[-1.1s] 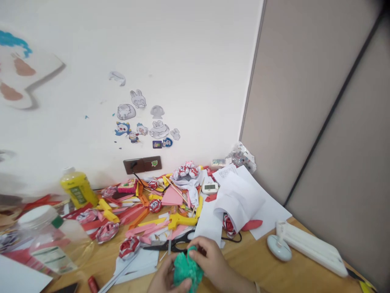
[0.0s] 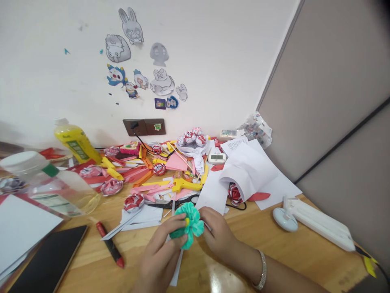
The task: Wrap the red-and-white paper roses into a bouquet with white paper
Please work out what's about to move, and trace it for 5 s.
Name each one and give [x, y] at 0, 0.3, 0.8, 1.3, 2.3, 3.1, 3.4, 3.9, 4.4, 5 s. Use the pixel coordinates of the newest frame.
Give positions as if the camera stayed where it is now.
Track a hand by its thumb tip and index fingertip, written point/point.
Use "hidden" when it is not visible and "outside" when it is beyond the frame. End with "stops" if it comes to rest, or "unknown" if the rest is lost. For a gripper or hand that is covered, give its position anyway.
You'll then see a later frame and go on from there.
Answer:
green flower with yellow center: [188, 224] [190, 223] [195, 216] [183, 223] [181, 222] [156, 179] [152, 175] [145, 167] stops
pink fan-shaped craft: [129, 149] [129, 149] [129, 149] [129, 149] [129, 149] [129, 149] [129, 149] [123, 153] [156, 192] [160, 209]
left hand: [180, 240]/[191, 240] [181, 238]/[190, 237] [176, 232]/[178, 212] [171, 218]/[175, 219] [174, 217]/[175, 222] unknown
right hand: [198, 220]/[193, 228] [201, 219]/[188, 212] [191, 214]/[190, 205] [175, 220]/[174, 219] [180, 216]/[177, 208] [156, 170]/[152, 166] [124, 165]/[120, 153] [125, 152]/[126, 151] [164, 184]/[156, 176] [172, 218]/[170, 199]

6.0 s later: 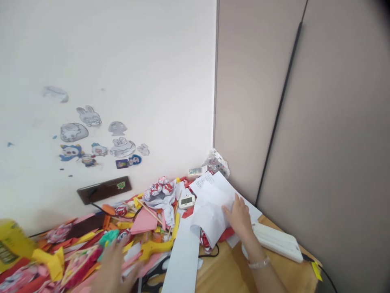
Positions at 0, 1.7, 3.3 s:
creased white paper sheet: [213, 208] [199, 222] [200, 217]
left hand: [138, 257]/[132, 240] [209, 195]/[211, 190] [217, 192]/[215, 189]
right hand: [224, 206]/[230, 195] [209, 209]/[205, 211] [213, 212]/[211, 206]

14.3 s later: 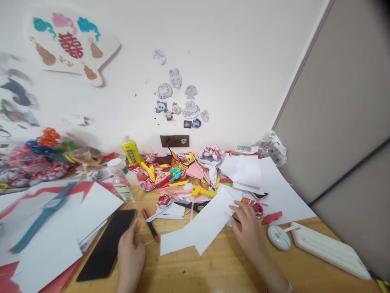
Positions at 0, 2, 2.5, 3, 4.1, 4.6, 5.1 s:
creased white paper sheet: [243, 171] [244, 163] [246, 235] [209, 247] [218, 242] [217, 231] [215, 237]
right hand: [234, 216]/[230, 207] [248, 168]/[243, 165] [236, 191]/[227, 204] [226, 243]/[224, 230] [233, 240]/[230, 233] [237, 239]/[229, 234] [233, 255]/[223, 243]

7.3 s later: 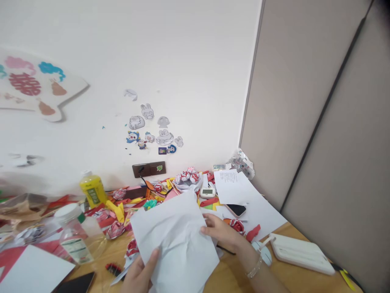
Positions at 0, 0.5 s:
right hand: [201, 231]/[200, 217] [203, 223]/[199, 220]

